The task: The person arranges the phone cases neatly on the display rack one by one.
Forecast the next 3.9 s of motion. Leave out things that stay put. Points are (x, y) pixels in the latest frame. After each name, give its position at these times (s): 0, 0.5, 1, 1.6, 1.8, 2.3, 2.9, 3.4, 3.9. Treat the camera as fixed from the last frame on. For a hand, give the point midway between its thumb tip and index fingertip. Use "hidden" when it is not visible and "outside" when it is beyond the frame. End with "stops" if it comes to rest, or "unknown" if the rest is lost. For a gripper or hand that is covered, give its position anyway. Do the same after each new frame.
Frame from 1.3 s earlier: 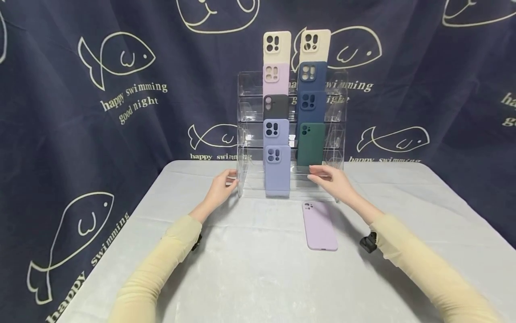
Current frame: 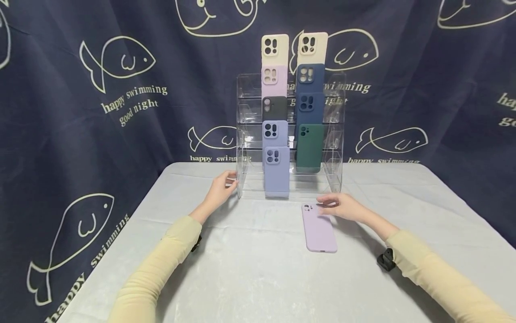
light purple phone case: (319, 227) (320, 231) (319, 232) (320, 227) (321, 220) (320, 196) (314, 168) (310, 168) (309, 173)
right hand: (324, 207) (325, 211) (329, 216) (330, 200) (332, 195) (335, 173) (334, 149) (328, 149) (326, 151)

